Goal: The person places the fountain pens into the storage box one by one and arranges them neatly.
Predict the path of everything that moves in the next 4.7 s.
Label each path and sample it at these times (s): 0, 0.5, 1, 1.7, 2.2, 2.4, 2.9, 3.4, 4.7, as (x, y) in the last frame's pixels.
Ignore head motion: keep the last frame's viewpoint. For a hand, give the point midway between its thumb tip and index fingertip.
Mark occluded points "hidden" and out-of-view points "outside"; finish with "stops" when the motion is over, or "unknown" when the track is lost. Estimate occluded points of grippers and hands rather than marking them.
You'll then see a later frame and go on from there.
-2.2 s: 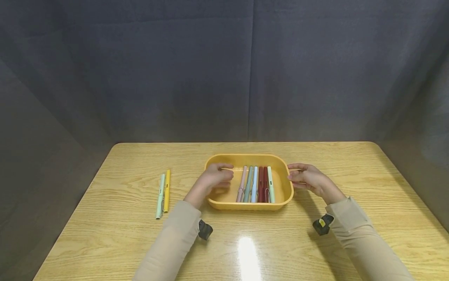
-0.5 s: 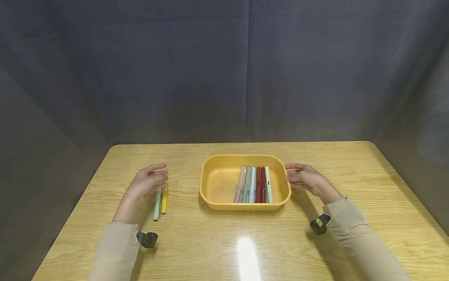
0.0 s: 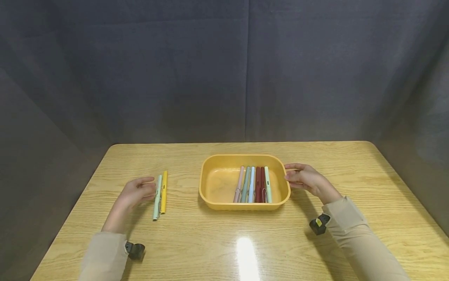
mint green fountain pen: (157, 197) (157, 197) (157, 197) (158, 197) (158, 197) (156, 196) (158, 183) (171, 174) (208, 170)
left hand: (160, 180) (160, 187) (162, 189) (163, 190) (162, 190) (161, 188) (163, 176) (173, 168) (211, 164)

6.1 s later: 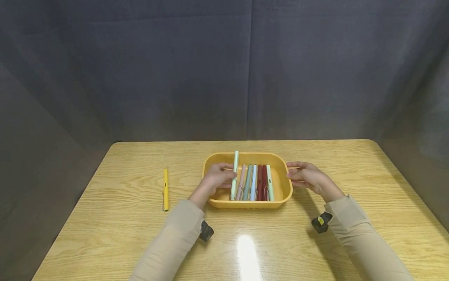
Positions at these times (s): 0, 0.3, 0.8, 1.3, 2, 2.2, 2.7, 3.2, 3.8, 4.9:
left hand: (236, 169) (238, 172) (238, 174) (237, 175) (236, 178) (236, 178) (236, 178) (235, 177) (232, 172) (223, 155)

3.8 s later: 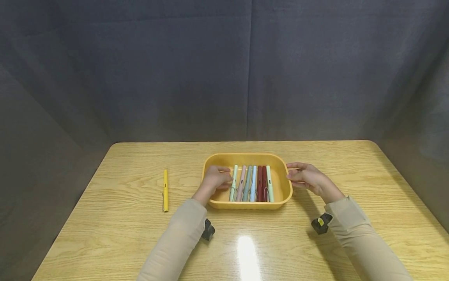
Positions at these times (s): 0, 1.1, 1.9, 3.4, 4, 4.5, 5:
yellow fountain pen: (166, 190) (166, 190) (166, 190) (166, 190) (167, 190) (166, 191) (168, 181)
left hand: (232, 173) (223, 155) (199, 161) (166, 182) (171, 185) (171, 186) (172, 177)

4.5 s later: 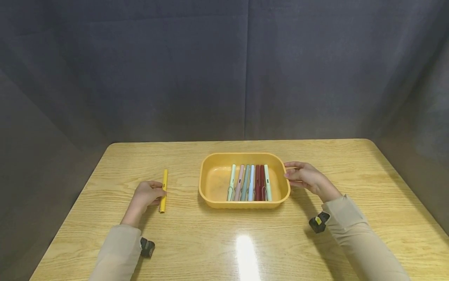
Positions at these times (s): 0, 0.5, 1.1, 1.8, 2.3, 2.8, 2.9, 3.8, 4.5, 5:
yellow fountain pen: (164, 191) (165, 182) (171, 170) (183, 165) (193, 164) (199, 163) (200, 163) (213, 165) (222, 168) (227, 170)
left hand: (169, 187) (169, 177) (174, 166) (185, 162) (195, 162) (200, 163) (202, 164) (214, 163) (224, 166) (229, 167)

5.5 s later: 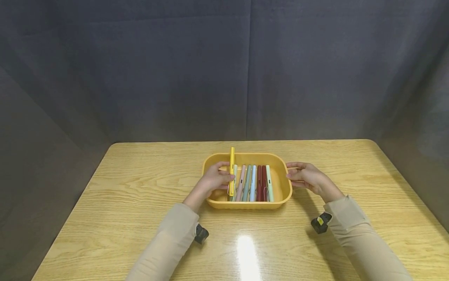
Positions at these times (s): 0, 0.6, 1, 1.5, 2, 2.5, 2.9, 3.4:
yellow fountain pen: (232, 172) (231, 173) (231, 173) (229, 174) (229, 176) (228, 177) (227, 179) (228, 181)
left hand: (233, 168) (233, 170) (233, 171) (232, 172) (231, 172) (229, 174) (229, 177) (229, 179)

